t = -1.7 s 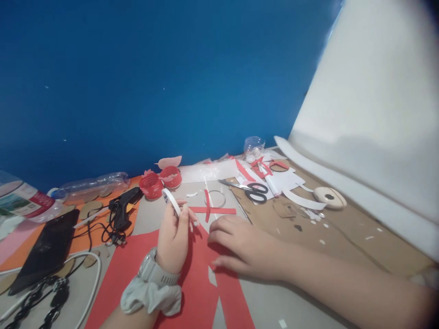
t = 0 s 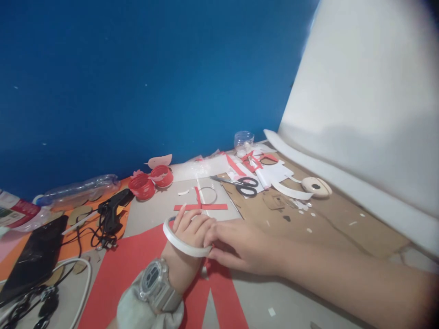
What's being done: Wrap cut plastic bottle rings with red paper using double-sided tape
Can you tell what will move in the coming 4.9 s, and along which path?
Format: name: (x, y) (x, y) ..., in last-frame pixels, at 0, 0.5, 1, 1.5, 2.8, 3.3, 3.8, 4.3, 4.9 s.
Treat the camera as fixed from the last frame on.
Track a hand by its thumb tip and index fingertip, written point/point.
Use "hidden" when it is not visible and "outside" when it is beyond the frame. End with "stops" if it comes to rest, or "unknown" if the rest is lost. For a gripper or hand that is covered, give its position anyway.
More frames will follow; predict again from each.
white double-sided tape roll: (187, 237) (196, 215) (190, 208) (189, 209) (181, 215) (181, 216) (180, 216) (182, 216) (188, 214)
left hand: (210, 233)/(219, 224) (206, 233)/(212, 212) (198, 227)/(205, 236) (200, 226)/(208, 227) (199, 226)/(201, 226) (199, 226)/(202, 225) (198, 228)/(200, 227) (198, 228)/(201, 223) (203, 233)/(206, 229)
right hand: (209, 253)/(209, 253) (209, 234)/(209, 240) (215, 235)/(196, 217) (217, 236)/(201, 224) (215, 239)/(196, 222) (214, 239)/(195, 218) (216, 243)/(197, 221) (216, 244)/(208, 231) (213, 230)/(210, 233)

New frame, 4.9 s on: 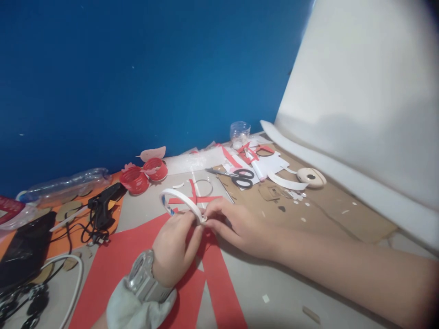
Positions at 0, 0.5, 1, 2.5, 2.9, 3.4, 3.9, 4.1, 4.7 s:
white double-sided tape roll: (182, 207) (172, 205) (160, 194) (160, 218) (151, 217) (149, 215) (142, 212) (150, 213) (153, 213)
black-handled scissors: (235, 175) (235, 175) (235, 175) (235, 175) (235, 175) (239, 168) (193, 207) (192, 213) (191, 220)
left hand: (198, 225)/(201, 221) (191, 218)/(193, 216) (174, 213)/(185, 206) (174, 236)/(177, 222) (164, 233)/(168, 222) (159, 231)/(162, 219) (144, 230)/(155, 224) (152, 230)/(159, 226) (155, 227)/(161, 213)
right hand: (208, 222)/(206, 225) (211, 212)/(213, 219) (211, 199)/(214, 204) (200, 207)/(204, 221) (247, 174)/(249, 174) (241, 171)/(247, 172) (210, 221)/(203, 207) (210, 223)/(202, 209) (209, 227)/(204, 220)

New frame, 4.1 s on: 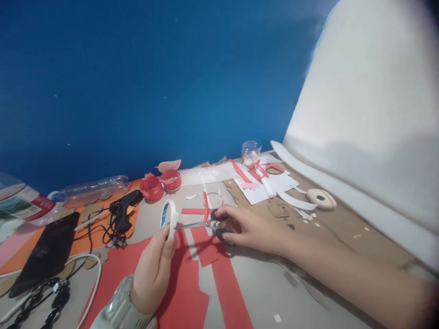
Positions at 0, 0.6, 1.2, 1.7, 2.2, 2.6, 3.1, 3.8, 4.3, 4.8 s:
black-handled scissors: (206, 223) (205, 230) (203, 230) (203, 231) (204, 231) (204, 230) (205, 228) (204, 233) (249, 184) (248, 190)
left hand: (171, 235)/(175, 233) (174, 233)/(177, 220) (174, 235)/(176, 220) (173, 234)/(179, 221) (173, 234)/(180, 223) (172, 233)/(177, 222) (171, 233)/(175, 226) (170, 229)/(176, 228) (170, 230)/(176, 237) (174, 233)/(178, 243)
right hand: (223, 234)/(215, 219) (222, 237)/(217, 231) (220, 237)/(220, 235) (221, 238)/(221, 238) (221, 238)/(220, 237) (221, 239)/(218, 236) (221, 236)/(219, 233) (221, 238)/(217, 230) (252, 186)/(256, 184) (255, 195)/(256, 191)

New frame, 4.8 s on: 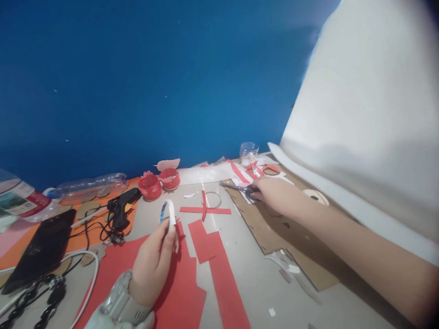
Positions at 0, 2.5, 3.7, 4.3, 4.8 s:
white double-sided tape roll: (168, 217) hidden (164, 231) stops
right hand: (252, 195)/(254, 190) (215, 225)/(209, 219) (218, 215)/(214, 220) (220, 211)/(214, 215) (220, 215)/(211, 214)

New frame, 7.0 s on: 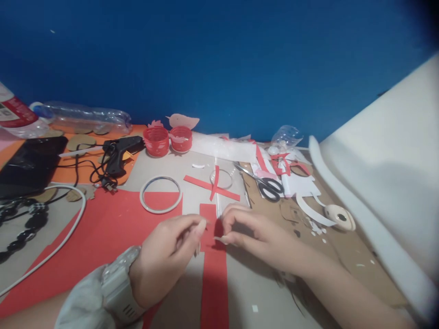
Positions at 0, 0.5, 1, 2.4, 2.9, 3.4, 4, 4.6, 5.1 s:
short red paper rectangle: (211, 228) (222, 246) (225, 254) stops
small piece of white tape: (219, 239) (228, 223) (234, 229) (231, 231) stops
left hand: (205, 226)/(207, 238) outside/(228, 251) outside/(233, 265) (212, 292)/(234, 269) (213, 291)/(239, 264) (214, 294)/(239, 266) (215, 299)/(236, 266) outside/(238, 267) outside/(237, 266)
right hand: (222, 232)/(229, 241) (229, 216)/(233, 221) (232, 225)/(239, 228) (233, 224)/(240, 231) (233, 223)/(240, 231) (231, 223)/(236, 230) stops

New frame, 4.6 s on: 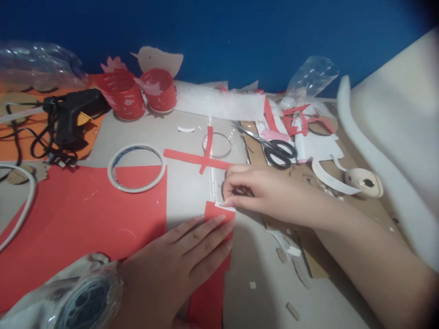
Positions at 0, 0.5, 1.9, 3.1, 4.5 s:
short red paper rectangle: (219, 235) (218, 236) (210, 227) stops
small piece of white tape: (225, 207) (224, 207) (214, 196) stops
left hand: outside/(233, 245) outside/(233, 244) (222, 325)/(221, 226) (191, 238)/(205, 203) (210, 272)/(212, 208)
right hand: (225, 198)/(233, 204) (225, 198)/(232, 202) (228, 181)/(228, 187) (244, 220)/(220, 203) (238, 217)/(216, 200)

